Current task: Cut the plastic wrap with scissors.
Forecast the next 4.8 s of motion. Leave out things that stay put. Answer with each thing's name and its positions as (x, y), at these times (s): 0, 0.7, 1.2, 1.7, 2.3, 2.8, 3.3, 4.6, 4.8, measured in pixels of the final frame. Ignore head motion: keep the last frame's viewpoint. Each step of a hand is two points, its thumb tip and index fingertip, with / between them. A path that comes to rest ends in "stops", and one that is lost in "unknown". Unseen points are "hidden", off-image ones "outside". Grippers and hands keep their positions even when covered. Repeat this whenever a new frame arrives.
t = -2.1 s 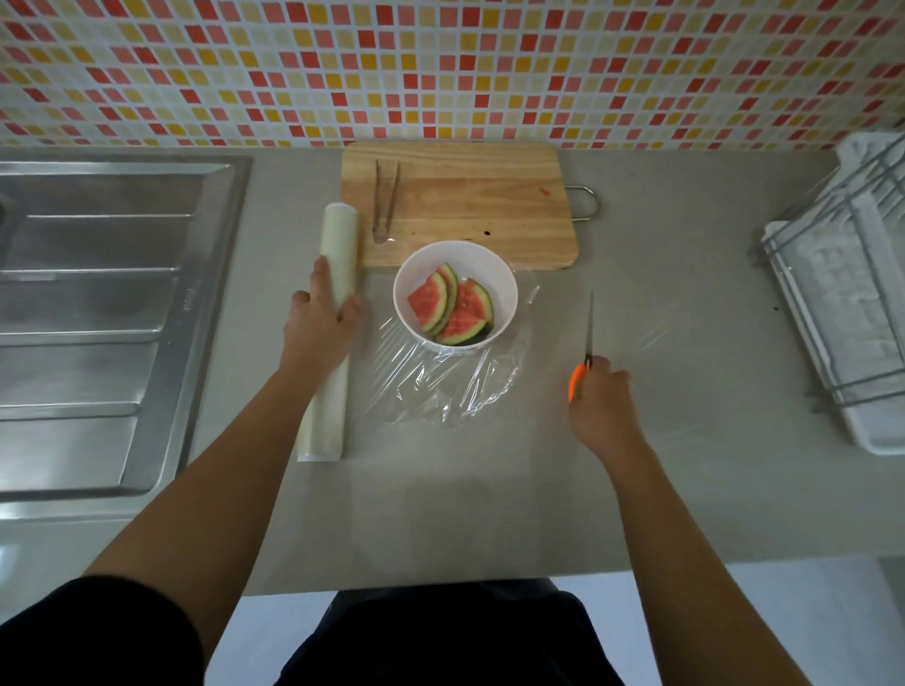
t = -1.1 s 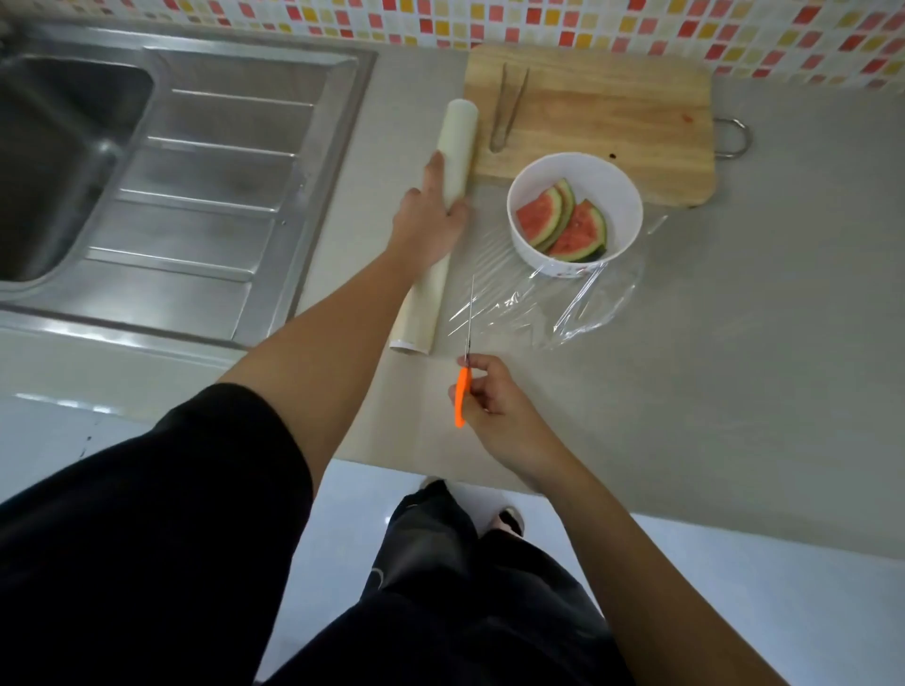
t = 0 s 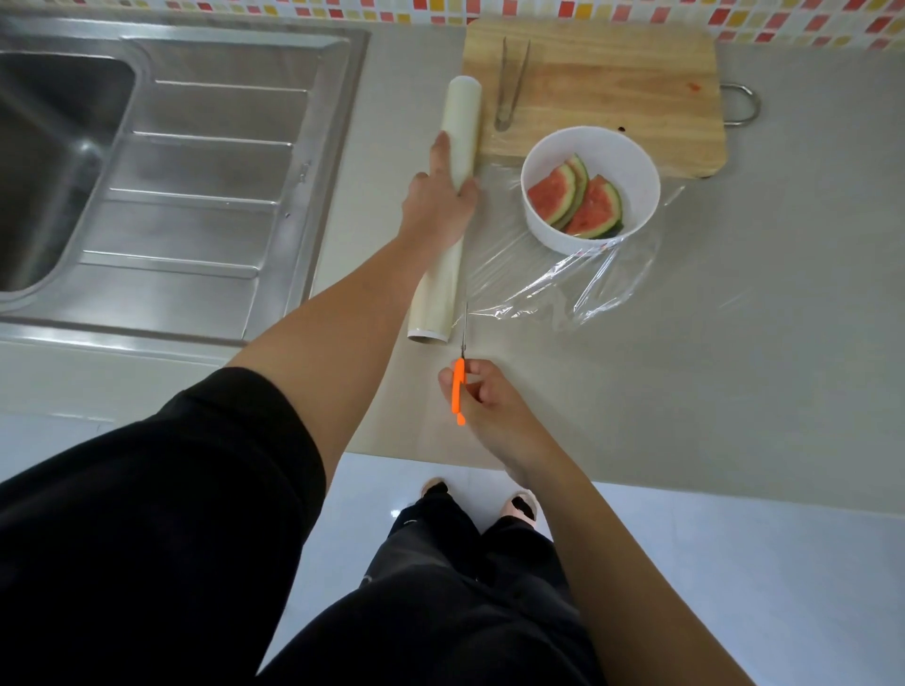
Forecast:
orange-handled scissors: (461, 362) (460, 347) (457, 322) (461, 310) (465, 283) (469, 266) (472, 241) (469, 177) (470, 174)
roll of plastic wrap: (447, 208) (446, 206) (446, 196) (447, 194) (446, 192) (443, 197) (443, 201) (428, 210) (426, 215)
left hand: (471, 179)/(438, 134) (469, 173)/(439, 134) (460, 153)/(434, 125) (458, 150)/(435, 124) (457, 148)/(435, 122) (453, 151)/(433, 127) (451, 154)/(433, 128) (437, 161)/(428, 139) (435, 168)/(426, 146)
right hand: (436, 373)/(442, 376) (437, 357)/(445, 364) (434, 327)/(440, 336) (438, 318)/(454, 329) (440, 284)/(457, 297) (447, 257)/(459, 279) (445, 233)/(455, 261) (440, 161)/(457, 206) (439, 156)/(460, 197)

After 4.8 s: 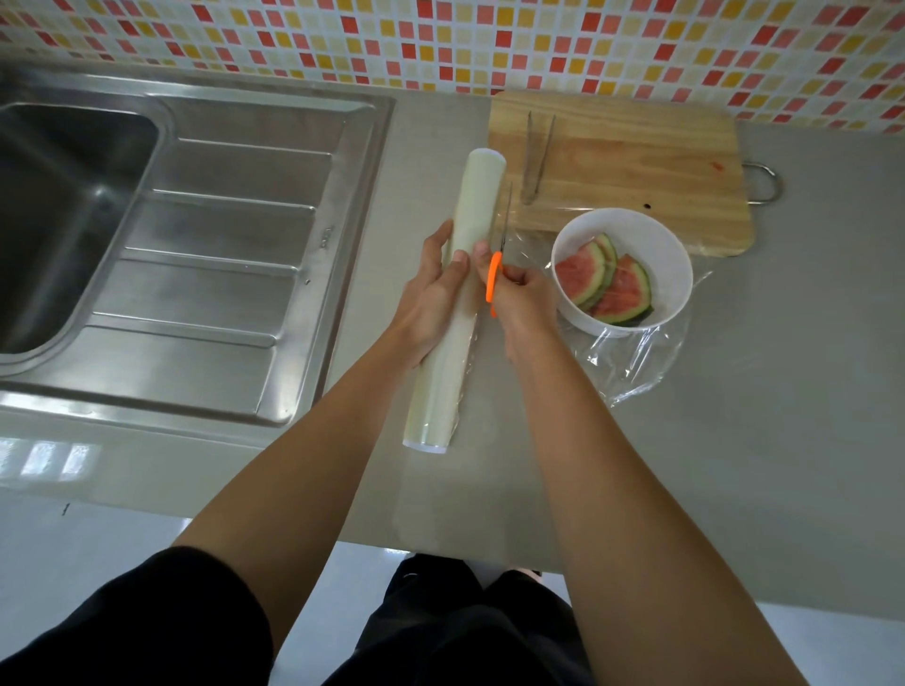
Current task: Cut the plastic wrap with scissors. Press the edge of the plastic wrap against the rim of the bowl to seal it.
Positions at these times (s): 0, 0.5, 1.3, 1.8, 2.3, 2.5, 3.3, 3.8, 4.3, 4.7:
orange-handled scissors: (499, 253) (497, 241) (490, 241) (457, 305) (451, 312) stops
roll of plastic wrap: (457, 298) (447, 312) (404, 365) (377, 321) (376, 326) (374, 324) (380, 306) stops
sheet of clear plastic wrap: (617, 313) (617, 313) (617, 313) (617, 313) (617, 313) (620, 305) (601, 305) (600, 310) stops
left hand: (467, 251)/(456, 224) (453, 263)/(446, 232) (411, 317)/(409, 283) (398, 291)/(381, 236) (404, 293)/(367, 248) (408, 259)/(380, 229) (544, 198)/(550, 231) (538, 200)/(555, 224) (528, 206)/(551, 226) (538, 233)/(539, 208)
right hand: (471, 239)/(490, 278) (472, 225)/(495, 267) (462, 230)/(471, 277) (455, 314)/(465, 317) (453, 306)/(459, 304) (506, 246)/(500, 241) (690, 209)/(662, 266) (657, 213)/(647, 237) (661, 204)/(644, 211) (675, 216)/(656, 213)

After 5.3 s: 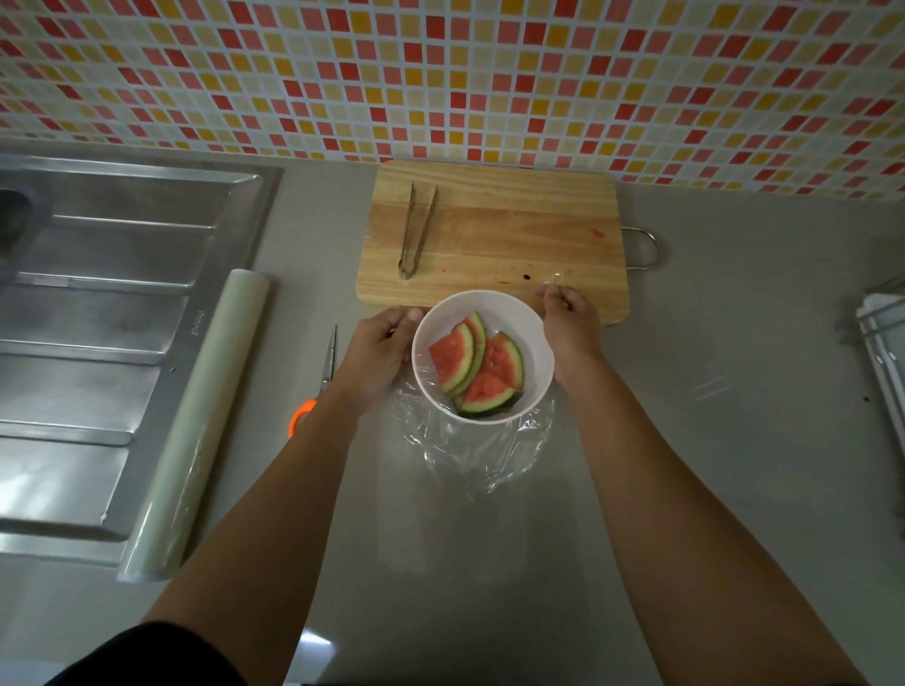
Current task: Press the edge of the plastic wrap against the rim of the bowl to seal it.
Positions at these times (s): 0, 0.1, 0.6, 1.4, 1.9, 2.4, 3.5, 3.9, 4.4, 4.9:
white bowl of watermelon slices: (482, 356) (482, 356) (482, 356) (483, 357) (484, 357) (484, 356) (490, 356) (492, 355) (493, 357) (501, 330)
sheet of clear plastic wrap: (478, 389) (479, 388) (481, 388) (479, 389) (479, 390) (474, 393) (479, 390) (480, 389) (480, 389) (493, 362)
left hand: (416, 311)/(439, 320) (418, 309)/(438, 331) (418, 310)/(427, 339) (416, 310)/(419, 338) (414, 308)/(420, 327) (419, 307)/(425, 332) (420, 307)/(425, 328) (421, 305)/(425, 324) (423, 306)/(418, 359) (412, 288)/(417, 346)
right hand: (553, 287)/(534, 291) (555, 287)/(534, 291) (614, 275)/(599, 287) (459, 319)/(473, 275) (513, 329)/(534, 279) (461, 366)/(496, 286) (473, 346)/(560, 300) (489, 341)/(559, 341) (495, 370)/(558, 370) (514, 325)/(558, 328)

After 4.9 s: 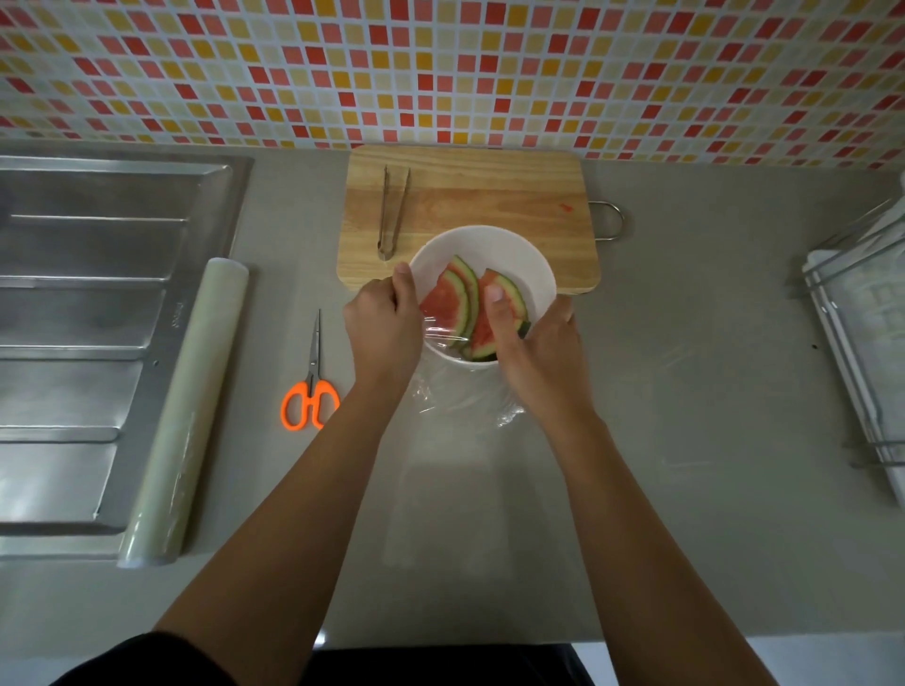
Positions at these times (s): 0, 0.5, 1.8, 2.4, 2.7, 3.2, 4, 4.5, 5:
white bowl of watermelon slices: (482, 296) (469, 322) (471, 331) (474, 330) (475, 329) (475, 328) (470, 328) (475, 327) (464, 334)
sheet of clear plastic wrap: (477, 331) (477, 350) (477, 356) (485, 356) (483, 355) (482, 354) (474, 352) stops
left hand: (394, 263)/(403, 317) (395, 339)/(418, 370) (411, 277)/(415, 296) (412, 276)/(419, 302) (411, 278)/(420, 310) (408, 279)/(419, 311) (406, 279)/(419, 308) (407, 279)/(419, 302) (383, 308)/(404, 327)
right hand: (495, 288)/(536, 294) (501, 275)/(519, 287) (558, 333)/(558, 346) (608, 347)/(637, 328) (435, 308)/(477, 255) (446, 309)/(505, 262) (524, 299)/(515, 297) (561, 341)/(551, 343) (554, 347)/(550, 354)

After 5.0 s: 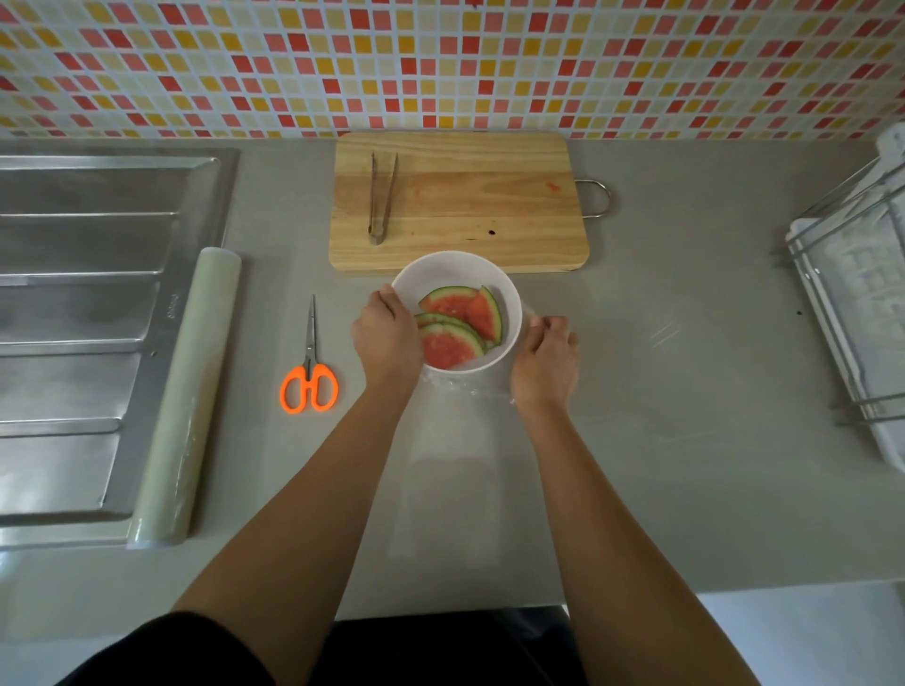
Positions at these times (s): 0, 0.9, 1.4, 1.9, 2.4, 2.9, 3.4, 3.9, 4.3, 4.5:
left hand: (376, 289)/(397, 309) (373, 306)/(396, 320) (390, 265)/(394, 259) (388, 274)/(404, 288) (388, 275)/(405, 294) (380, 296)/(399, 303) (402, 273)/(419, 273) (400, 277)/(417, 282) (395, 298)/(391, 273) (384, 285)/(391, 251)
right hand: (545, 321)/(542, 330) (580, 319)/(584, 309) (419, 297)/(448, 258) (457, 302)/(489, 264) (510, 291)/(520, 283) (541, 317)/(522, 324) (538, 344)/(520, 340) (535, 350)/(528, 342) (542, 374)/(574, 338) (556, 324)/(578, 296)

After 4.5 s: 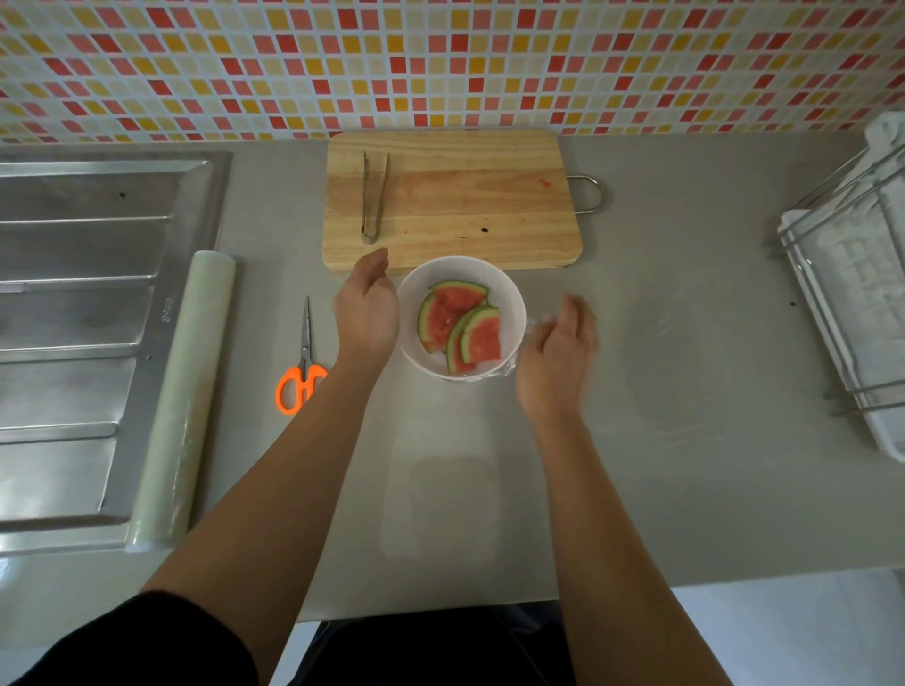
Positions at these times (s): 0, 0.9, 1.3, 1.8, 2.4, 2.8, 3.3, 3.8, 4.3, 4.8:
left hand: (377, 285)/(384, 251) (372, 305)/(391, 302) (371, 309)/(389, 302) (370, 312)/(389, 307) (376, 300)/(395, 308) (381, 293)/(407, 305) (374, 308)/(409, 317) (371, 351)/(385, 338) (391, 340)/(403, 328) (395, 340)/(404, 326)
right hand: (549, 320)/(571, 292) (478, 262)/(489, 295) (496, 277)/(497, 318) (504, 295)/(490, 312) (456, 338)/(515, 316) (446, 368)/(522, 310) (451, 385)/(515, 297) (492, 385)/(516, 304) (496, 358)/(510, 308) (474, 382)/(507, 320)

